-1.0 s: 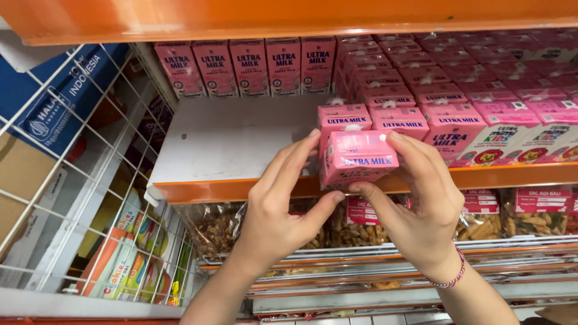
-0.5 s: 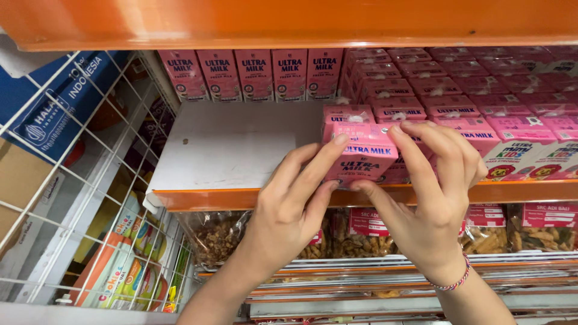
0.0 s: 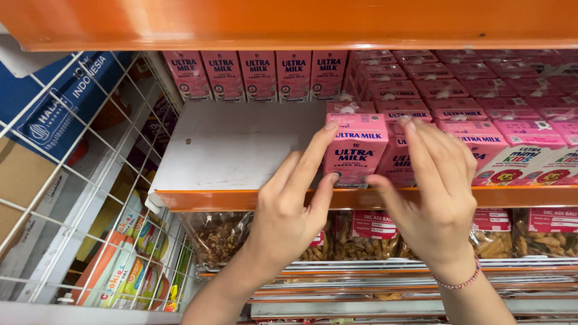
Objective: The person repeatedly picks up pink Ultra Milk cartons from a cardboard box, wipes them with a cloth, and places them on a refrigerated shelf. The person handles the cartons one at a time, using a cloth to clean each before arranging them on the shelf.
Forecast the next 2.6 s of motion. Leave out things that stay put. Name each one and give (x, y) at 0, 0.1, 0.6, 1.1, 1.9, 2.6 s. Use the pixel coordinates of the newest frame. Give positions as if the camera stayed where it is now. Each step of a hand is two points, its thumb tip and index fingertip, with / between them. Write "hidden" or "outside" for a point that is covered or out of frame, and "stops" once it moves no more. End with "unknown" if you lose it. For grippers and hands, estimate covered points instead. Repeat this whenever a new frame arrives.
pink Ultra Milk carton: (355, 151) (354, 151) (353, 159) (320, 165) hidden hidden
left hand: (330, 178)/(332, 127) (328, 177)/(332, 127) (330, 188)/(335, 137) (354, 251)/(344, 237) outside outside
right hand: (367, 174)/(408, 126) (376, 171)/(410, 130) (374, 175)/(403, 136) (394, 239)/(413, 224) outside outside

